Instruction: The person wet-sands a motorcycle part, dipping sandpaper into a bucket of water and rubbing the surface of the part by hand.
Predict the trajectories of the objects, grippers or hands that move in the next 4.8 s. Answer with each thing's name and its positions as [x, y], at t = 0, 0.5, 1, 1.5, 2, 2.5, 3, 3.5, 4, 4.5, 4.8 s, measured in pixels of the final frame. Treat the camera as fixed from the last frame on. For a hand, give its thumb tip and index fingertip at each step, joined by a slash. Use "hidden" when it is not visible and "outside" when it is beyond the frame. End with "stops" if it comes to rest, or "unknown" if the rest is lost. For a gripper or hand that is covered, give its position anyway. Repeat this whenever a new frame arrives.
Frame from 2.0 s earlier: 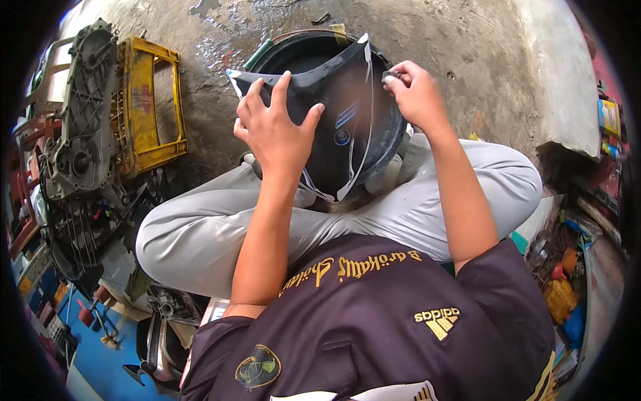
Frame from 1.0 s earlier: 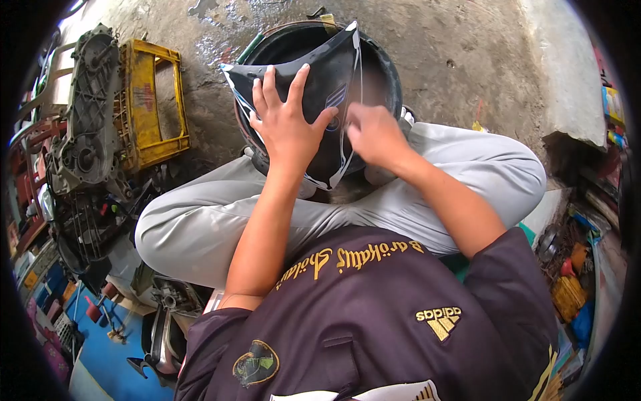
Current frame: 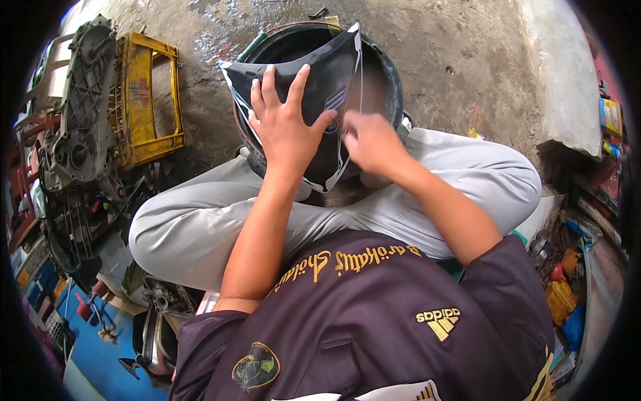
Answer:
black triangular motorcycle fairing panel: [309, 107] [297, 105] stops
small dark piece of sandpaper: [345, 133] [334, 144] [340, 114] [330, 147] [334, 123] [333, 128] [331, 145] [334, 123] [332, 134] [337, 115] [335, 119]
left hand: [329, 113]/[307, 69] [320, 113]/[296, 64] [316, 111]/[273, 64] unknown
right hand: [348, 133]/[348, 129] [335, 148]/[337, 140] [343, 117]/[348, 115] [332, 150]/[334, 145] [338, 128]/[341, 123] [337, 130]/[339, 127] [332, 145]/[334, 141] [336, 125]/[339, 121] [335, 136]/[336, 133] [338, 120]/[342, 116] [338, 122]/[341, 118]

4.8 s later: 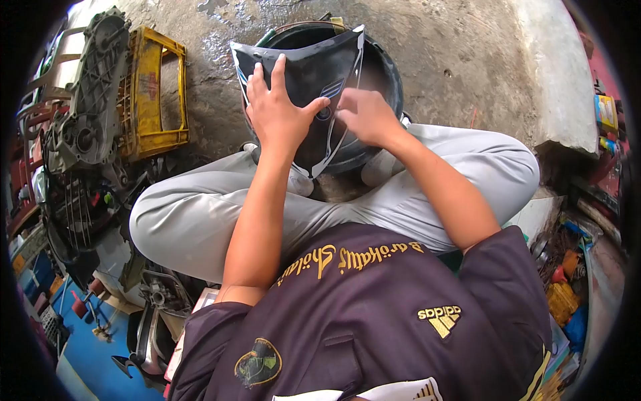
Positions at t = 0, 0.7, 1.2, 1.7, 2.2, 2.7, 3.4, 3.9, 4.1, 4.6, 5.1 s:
small dark piece of sandpaper: [339, 109] [335, 125] [337, 115] [333, 122] [332, 138] [334, 119] [334, 115] [331, 132] [332, 116] [330, 126] [334, 117]
left hand: [321, 102]/[281, 57] [309, 127]/[275, 68] [306, 130]/[278, 68] [311, 129]/[278, 62] [312, 129]/[279, 61] [309, 126]/[280, 60] stops
right hand: [341, 112]/[344, 109] [336, 130]/[336, 120] [336, 118]/[341, 115] [333, 124]/[336, 118] [335, 134]/[336, 129] [337, 122]/[337, 119] [339, 118]/[336, 113] [335, 132]/[334, 126] [339, 119]/[336, 114] [333, 133]/[333, 127] [338, 120]/[340, 116]

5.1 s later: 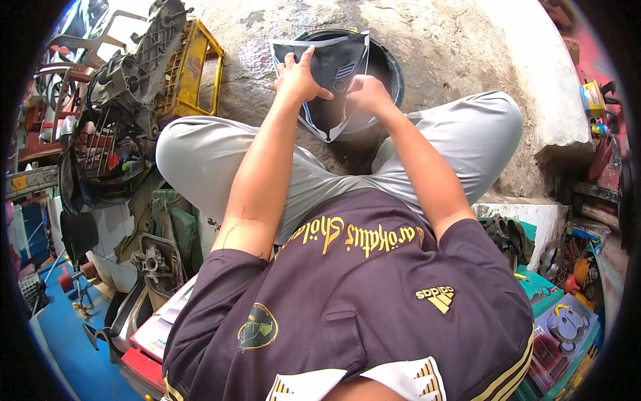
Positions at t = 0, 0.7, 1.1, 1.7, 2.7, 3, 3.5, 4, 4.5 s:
right hand: [352, 95]/[354, 93] [346, 98]/[350, 94] [348, 98]/[348, 91] [350, 90]/[350, 85] [352, 89]/[348, 88] [351, 93]/[350, 94] [348, 90]/[348, 90] [343, 104]/[343, 103] [344, 100]/[345, 98]

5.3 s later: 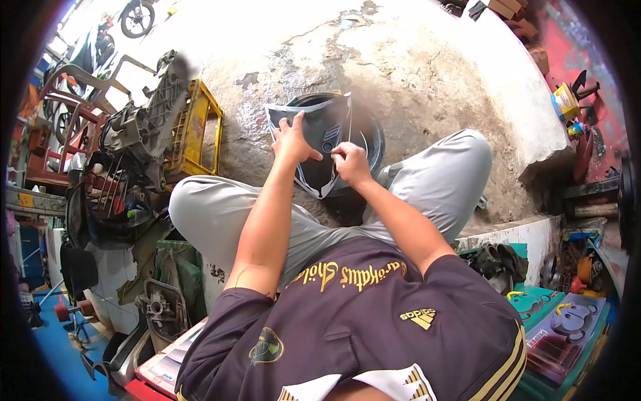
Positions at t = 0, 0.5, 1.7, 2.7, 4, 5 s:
small dark piece of sandpaper: [335, 154] [336, 152] [331, 167] [335, 157] [331, 169] [332, 164]
right hand: [334, 152]/[335, 151] [335, 152]/[336, 151] [332, 168]/[331, 166] [334, 156]/[334, 155] [334, 167]/[333, 166] [332, 163]/[333, 163]

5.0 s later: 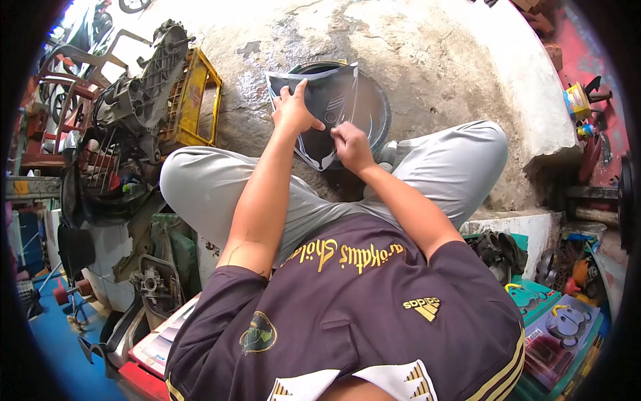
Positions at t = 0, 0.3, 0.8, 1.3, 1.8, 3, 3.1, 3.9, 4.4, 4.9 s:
small dark piece of sandpaper: [335, 135] [331, 148] [336, 130] [332, 146] [336, 130] [332, 143] [333, 141] [336, 130] [336, 132] [335, 140]
right hand: [335, 134]/[336, 134] [332, 149]/[334, 149] [336, 130]/[337, 129] [333, 147]/[334, 146] [335, 131]/[337, 132] [334, 142]/[335, 141] [334, 141]/[333, 141] [336, 131]/[336, 130] [338, 132]/[337, 130] [335, 139]/[334, 137]

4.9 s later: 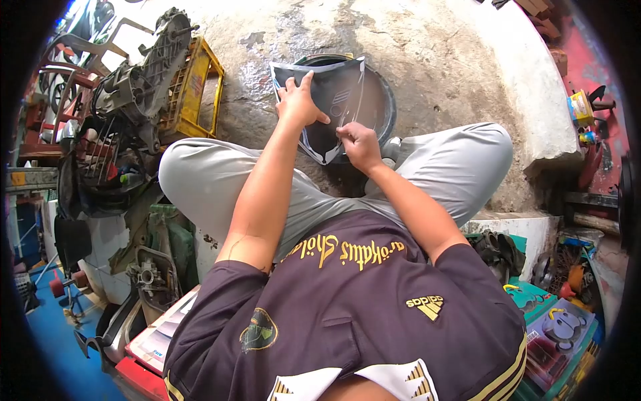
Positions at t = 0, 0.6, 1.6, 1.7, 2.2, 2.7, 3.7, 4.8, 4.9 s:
black triangular motorcycle fairing panel: [319, 100] [321, 100] [337, 84] [337, 84] [329, 92] [323, 98] [306, 94] stops
small dark piece of sandpaper: [340, 134] [349, 101] [386, 53] [389, 52] [386, 52] [403, 62] hidden hidden hidden
left hand: [326, 123]/[308, 72] [325, 123]/[308, 74] [330, 117]/[330, 65] [324, 110]/[333, 59] [321, 83]/[343, 60] [327, 94]/[343, 70] [305, 93]/[326, 66] [292, 107]/[331, 70] [292, 108]/[330, 71]
right hand: [340, 133]/[339, 131] [351, 100]/[352, 98] [389, 51]/[385, 48] [390, 51]/[387, 48] [390, 52]/[385, 48] [404, 59]/[403, 60] [356, 108]/[354, 107] [364, 79]/[359, 80] [365, 94]/[360, 95]

